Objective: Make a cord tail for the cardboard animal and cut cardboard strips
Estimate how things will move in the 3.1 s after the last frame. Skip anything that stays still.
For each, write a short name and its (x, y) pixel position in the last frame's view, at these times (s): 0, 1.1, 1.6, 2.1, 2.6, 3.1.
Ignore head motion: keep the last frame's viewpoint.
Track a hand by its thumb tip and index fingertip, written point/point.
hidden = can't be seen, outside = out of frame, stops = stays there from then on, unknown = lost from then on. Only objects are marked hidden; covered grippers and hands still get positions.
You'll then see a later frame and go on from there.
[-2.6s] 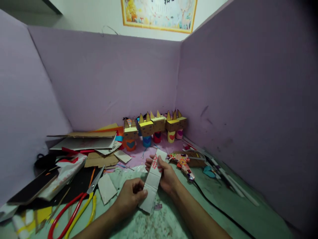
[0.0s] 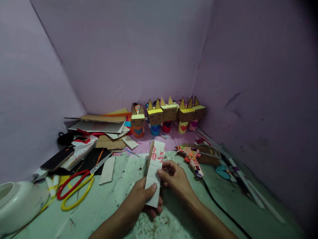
white cardboard strip with red print: (155, 173) (149, 169) (159, 185) (161, 178) (164, 185) (165, 188)
creased brown cardboard strip: (149, 161) (136, 158) (151, 154) (154, 163) (161, 178) (163, 178)
left hand: (160, 182)/(160, 183) (134, 166)/(133, 159) (135, 171)/(141, 159) (141, 177)/(145, 176) (147, 183)/(148, 187) (146, 178)/(147, 184)
right hand: (156, 171)/(159, 167) (155, 192)/(150, 184) (175, 219)/(170, 191) (178, 205)/(173, 192) (177, 197)/(175, 194) (186, 187)/(182, 175)

